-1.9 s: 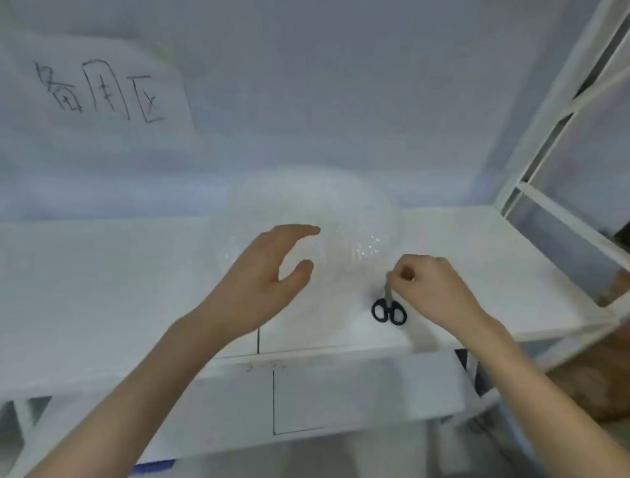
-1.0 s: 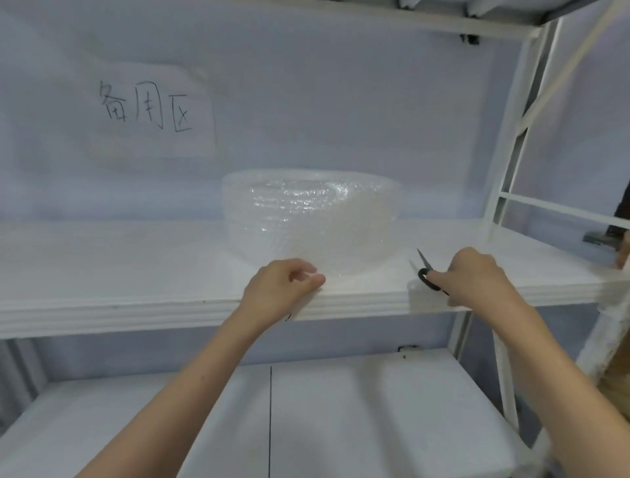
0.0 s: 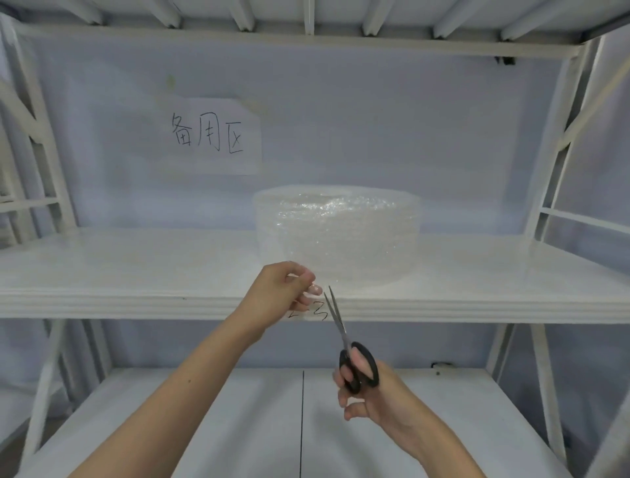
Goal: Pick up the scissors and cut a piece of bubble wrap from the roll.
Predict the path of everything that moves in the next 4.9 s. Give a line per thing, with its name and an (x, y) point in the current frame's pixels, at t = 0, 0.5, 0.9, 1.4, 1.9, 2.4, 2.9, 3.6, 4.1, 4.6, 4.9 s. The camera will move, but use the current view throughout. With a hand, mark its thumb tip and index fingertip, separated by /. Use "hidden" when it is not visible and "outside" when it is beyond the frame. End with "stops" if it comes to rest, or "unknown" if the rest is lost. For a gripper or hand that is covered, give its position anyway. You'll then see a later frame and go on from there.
black-handled scissors: (348, 347) (331, 329) (331, 320) (326, 316) (318, 306) (319, 306) (314, 298) (315, 291) (318, 289) (315, 283) (318, 284)
left hand: (310, 274)/(314, 281) (303, 294)/(305, 297) (295, 291)/(298, 296) (289, 290)/(293, 293) (294, 271)/(294, 278) (300, 269)/(302, 278) (301, 272)/(303, 280) (303, 272)/(304, 280) (302, 257)/(303, 261) (302, 262)/(304, 266) (304, 267)/(305, 270)
right hand: (339, 348)/(349, 382) (335, 331)/(327, 367) (329, 323)/(331, 353) (326, 322)/(328, 353) (316, 311)/(319, 338) (312, 316)/(320, 339) (306, 305)/(312, 330) (307, 305)/(315, 322) (305, 296)/(313, 321) (305, 288)/(310, 314) (307, 293)/(311, 313)

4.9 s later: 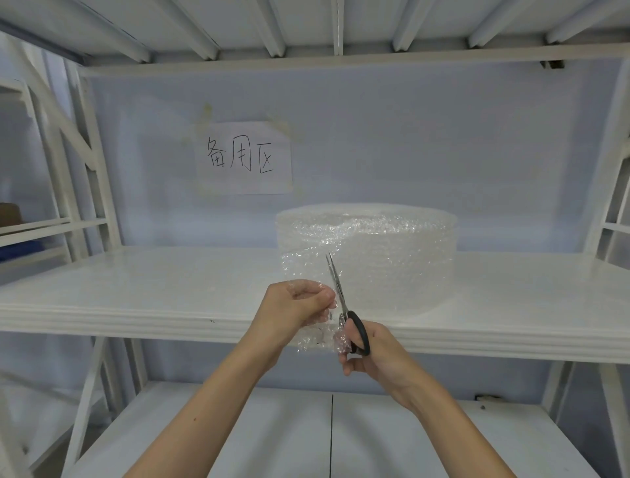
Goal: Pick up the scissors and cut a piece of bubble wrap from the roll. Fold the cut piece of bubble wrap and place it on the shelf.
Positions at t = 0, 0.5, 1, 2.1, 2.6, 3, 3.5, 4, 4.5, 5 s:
black-handled scissors: (348, 312) (346, 306) (345, 300) (344, 288) (360, 277) (480, 269) (457, 302) stops
cut piece of bubble wrap: (311, 304) (314, 306) (314, 309) (312, 315) (274, 297) (297, 279) (312, 280) (287, 291) (270, 288) (271, 295)
left hand: (332, 293)/(334, 296) (335, 300)/(335, 302) (334, 305)/(335, 307) (333, 317)/(332, 320) (294, 281)/(294, 284) (316, 268)/(318, 270) (328, 269)/(330, 271) (302, 277)/(306, 281) (251, 275)/(261, 265) (252, 279)/(263, 270)
right hand: (336, 322)/(339, 345) (333, 313)/(335, 340) (329, 304)/(332, 329) (330, 293)/(336, 322) (337, 300)/(330, 291) (457, 284)/(462, 306) (466, 287)/(479, 301) (299, 283)/(298, 279) (290, 273)/(282, 267) (284, 272)/(280, 269)

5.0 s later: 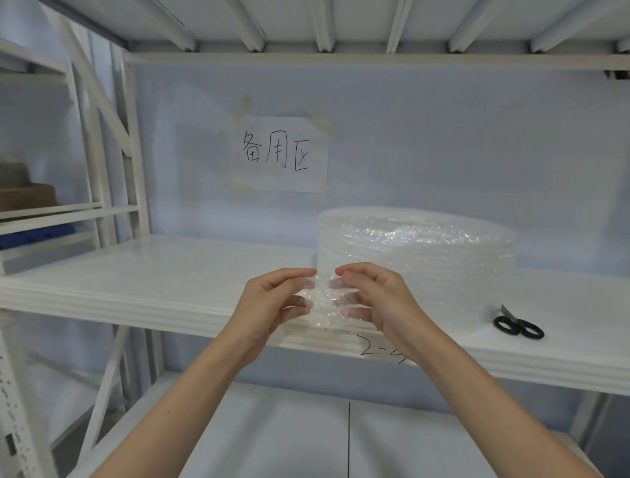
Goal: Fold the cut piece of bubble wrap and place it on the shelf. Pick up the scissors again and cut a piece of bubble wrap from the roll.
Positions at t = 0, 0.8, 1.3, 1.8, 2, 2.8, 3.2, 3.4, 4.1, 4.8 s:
black-handled scissors: (516, 323) (516, 323) (516, 323) (516, 323) (516, 323) (506, 318) (519, 328) (546, 331) (469, 411) (461, 389)
cut piece of bubble wrap: (326, 301) (293, 295) (245, 285) (225, 288) (230, 289) stops
left hand: (304, 282)/(316, 274) (280, 292)/(282, 297) (226, 282)/(227, 284) (198, 277)/(201, 291) (197, 273)/(203, 275) (409, 311)/(410, 310) (412, 320)/(416, 316) (407, 319)/(410, 323) (424, 323)/(424, 331) (444, 342)/(448, 351)
right hand: (340, 278)/(334, 274) (307, 276)/(305, 279) (260, 271)/(262, 276) (249, 266)/(252, 280) (259, 271)/(255, 280) (511, 322)/(537, 333) (540, 331)/(550, 333) (563, 338)/(592, 343) (479, 446)/(476, 459) (502, 398)/(480, 440)

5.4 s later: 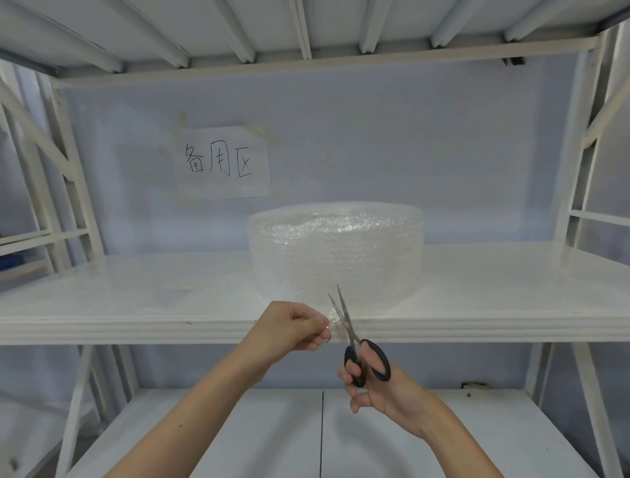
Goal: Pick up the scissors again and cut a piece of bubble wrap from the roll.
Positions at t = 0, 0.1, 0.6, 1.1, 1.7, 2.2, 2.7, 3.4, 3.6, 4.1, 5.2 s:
black-handled scissors: (356, 345) (353, 347) (343, 341) (341, 337) (343, 337) (337, 325) (340, 322) (337, 305) (335, 297) (330, 288) (417, 252)
cut piece of bubble wrap: hidden hidden hidden hidden (313, 315) (309, 315) (311, 310) (310, 302) (310, 299) (308, 298) (291, 321)
left hand: (325, 319)/(327, 328) (321, 320)/(324, 329) (318, 325)/(318, 333) (328, 283)/(329, 301) (313, 293)/(320, 307) (314, 294)/(321, 306) (320, 282)/(323, 290) (323, 292)/(326, 300) (326, 291)/(329, 299) (324, 296)/(327, 304) (304, 322)/(308, 330)
right hand: (352, 344)/(356, 376) (347, 347)/(355, 377) (335, 342)/(342, 370) (329, 345)/(337, 368) (333, 343)/(342, 368) (327, 336)/(337, 358) (331, 328)/(336, 354) (326, 313)/(322, 332) (322, 305)/(316, 321) (316, 290)/(308, 310) (400, 257)/(397, 277)

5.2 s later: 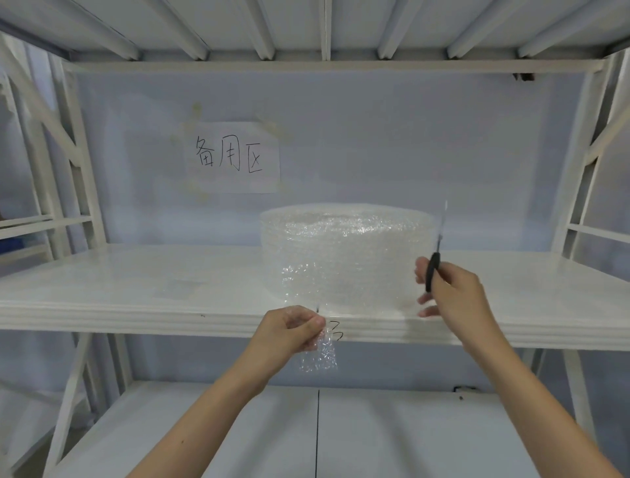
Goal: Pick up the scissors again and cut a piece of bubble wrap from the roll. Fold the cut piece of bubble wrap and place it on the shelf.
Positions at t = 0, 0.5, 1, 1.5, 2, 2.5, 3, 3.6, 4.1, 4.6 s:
black-handled scissors: (436, 256) (453, 281) (447, 293) (452, 298) stops
cut piece of bubble wrap: (309, 317) (312, 309) (292, 308) (292, 304) (286, 298) (274, 299) (275, 301) (274, 303) (258, 307) (209, 291)
left hand: (322, 319)/(325, 327) (323, 307)/(326, 316) (304, 303)/(308, 310) (302, 297)/(304, 300) (276, 288)/(284, 280) (257, 287)/(269, 277) (265, 283)/(274, 281) (257, 285)/(274, 277) (251, 287)/(250, 275) (177, 291)/(176, 282)
right hand: (419, 260)/(414, 279) (457, 290)/(461, 300) (454, 303)/(462, 300) (316, 295)/(326, 309) (301, 285)/(297, 282) (288, 280)/(277, 273) (289, 277)/(282, 275) (296, 285)/(281, 281) (265, 287)/(261, 283) (224, 272)/(224, 269)

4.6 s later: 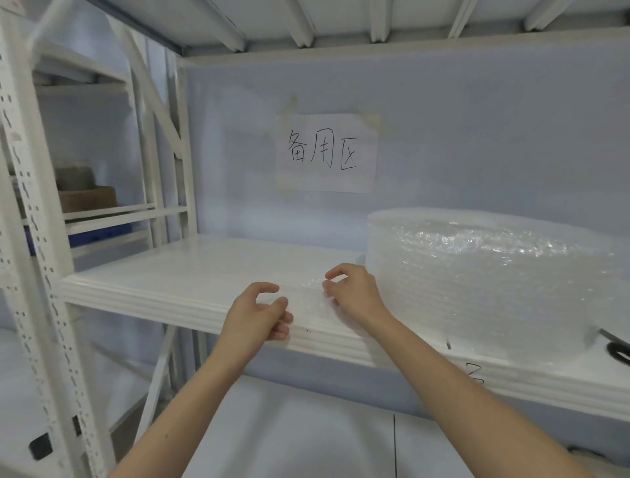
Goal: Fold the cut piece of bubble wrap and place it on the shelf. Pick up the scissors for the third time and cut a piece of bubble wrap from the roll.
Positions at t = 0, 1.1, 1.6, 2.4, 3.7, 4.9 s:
black-handled scissors: (618, 346) (616, 347) (622, 355) outside (552, 427) (523, 402)
left hand: (283, 300)/(281, 289) (469, 316)/(469, 329) (544, 341)/(540, 350) outside (541, 364)/(542, 369) (513, 372)/(513, 372)
right hand: (327, 282)/(326, 277) outside outside outside outside (599, 434)/(583, 462)

